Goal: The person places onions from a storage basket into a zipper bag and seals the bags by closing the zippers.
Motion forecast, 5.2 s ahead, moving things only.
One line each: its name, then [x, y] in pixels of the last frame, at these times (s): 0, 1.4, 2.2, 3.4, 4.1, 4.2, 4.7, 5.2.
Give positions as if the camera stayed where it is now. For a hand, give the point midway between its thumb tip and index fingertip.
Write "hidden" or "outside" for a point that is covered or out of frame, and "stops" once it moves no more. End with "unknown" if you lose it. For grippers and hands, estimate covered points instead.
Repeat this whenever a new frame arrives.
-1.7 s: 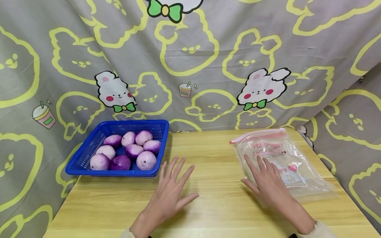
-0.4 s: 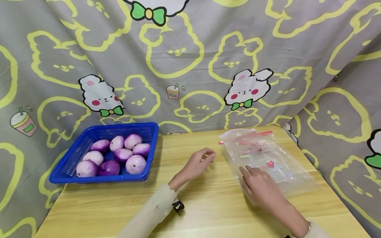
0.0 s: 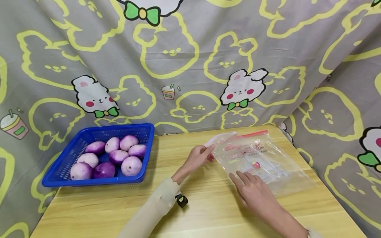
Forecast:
clear bag with pale pink zipper: [247, 157] [223, 156] [214, 158] [210, 156] [212, 159] [212, 158] [208, 157] [201, 153]
left hand: [213, 152] [196, 174] [213, 200] [200, 177] [201, 186] [199, 185] [187, 178] [187, 173]
right hand: [235, 182] [246, 176] [200, 168] [212, 173] [224, 147] [225, 146] [218, 149] [203, 156]

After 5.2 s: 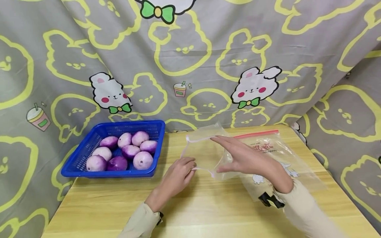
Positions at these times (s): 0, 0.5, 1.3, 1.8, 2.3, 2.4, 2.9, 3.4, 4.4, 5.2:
peeled purple onion: [143, 161] [143, 161] [143, 161] [143, 161] [143, 161] [143, 161] [144, 159] [143, 157] [151, 145] [178, 145]
left hand: [197, 169] [198, 164] [190, 165] [164, 156] [146, 152] [144, 152] [144, 156] [143, 154] [152, 143] [180, 144]
right hand: [214, 153] [214, 141] [203, 147] [203, 148] [204, 146] [205, 146] [205, 145] [207, 144] [208, 143] [210, 141]

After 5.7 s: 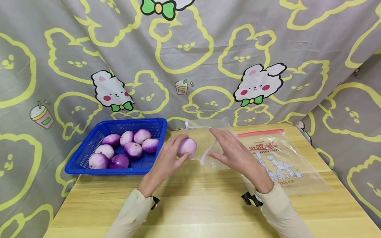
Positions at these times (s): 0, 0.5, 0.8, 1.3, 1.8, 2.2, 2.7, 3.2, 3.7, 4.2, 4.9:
clear bag with pale pink zipper: [210, 143] [209, 143] [210, 142] [211, 139] [216, 134] [216, 137] [211, 141] [210, 145] stops
peeled purple onion: [186, 147] [193, 149] [198, 145] [215, 143] [220, 138] [216, 144] [214, 143] [214, 150] stops
left hand: [190, 146] [191, 148] [191, 148] [191, 151] [196, 156] [197, 159] [192, 155] [191, 156] [189, 159] [168, 149] [150, 141]
right hand: [209, 142] [210, 142] [210, 142] [214, 138] [223, 131] [224, 132] [215, 135] [207, 147] [210, 142] stops

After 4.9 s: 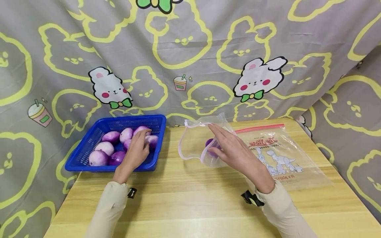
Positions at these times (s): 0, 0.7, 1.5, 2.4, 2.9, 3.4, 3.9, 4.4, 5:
peeled purple onion: [150, 141] [150, 141] [149, 136] [179, 140] [188, 149] [190, 150] [195, 144] [198, 142] [198, 130]
left hand: [149, 138] [152, 143] [147, 135] [178, 142] [189, 151] [190, 150] [189, 147] [186, 150] [186, 139]
right hand: [210, 138] [211, 138] [211, 137] [210, 138] [209, 138] [210, 138] [209, 137] [212, 135] [225, 126]

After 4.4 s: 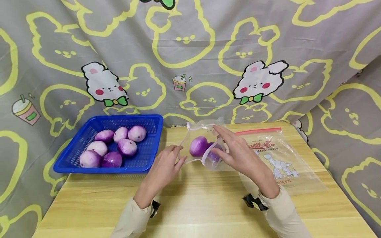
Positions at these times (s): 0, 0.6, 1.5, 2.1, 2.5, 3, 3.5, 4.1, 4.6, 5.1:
clear bag with pale pink zipper: [208, 144] [212, 139] [218, 141] [219, 148] [217, 150] [216, 154] [218, 155] stops
peeled purple onion: [213, 153] [213, 146] [227, 149] [225, 156] [229, 161] stops
peeled purple onion: [199, 146] [201, 134] [211, 137] [212, 141] [214, 149] stops
peeled purple onion: [127, 147] [127, 147] [127, 147] [127, 147] [127, 147] [127, 147] [127, 147] [133, 149] [137, 149] [136, 148]
left hand: [185, 153] [186, 142] [195, 152] [197, 149] [199, 150] [169, 142] [129, 141] [130, 150] [133, 150] [135, 148]
right hand: [213, 139] [227, 130] [241, 126] [232, 133] [229, 134] [221, 139] [222, 144] unknown

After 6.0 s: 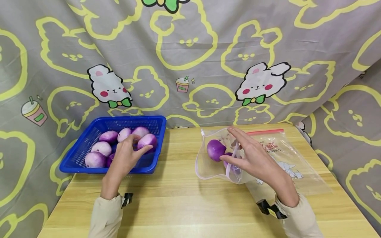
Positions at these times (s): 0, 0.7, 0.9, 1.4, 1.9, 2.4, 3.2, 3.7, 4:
peeled purple onion: [147, 143] [158, 143] [161, 145] [180, 153] [210, 161] [216, 164] [222, 168] stops
left hand: [146, 143] [157, 147] [159, 149] [180, 160] [211, 167] [220, 168] [203, 169] [189, 170] [173, 167]

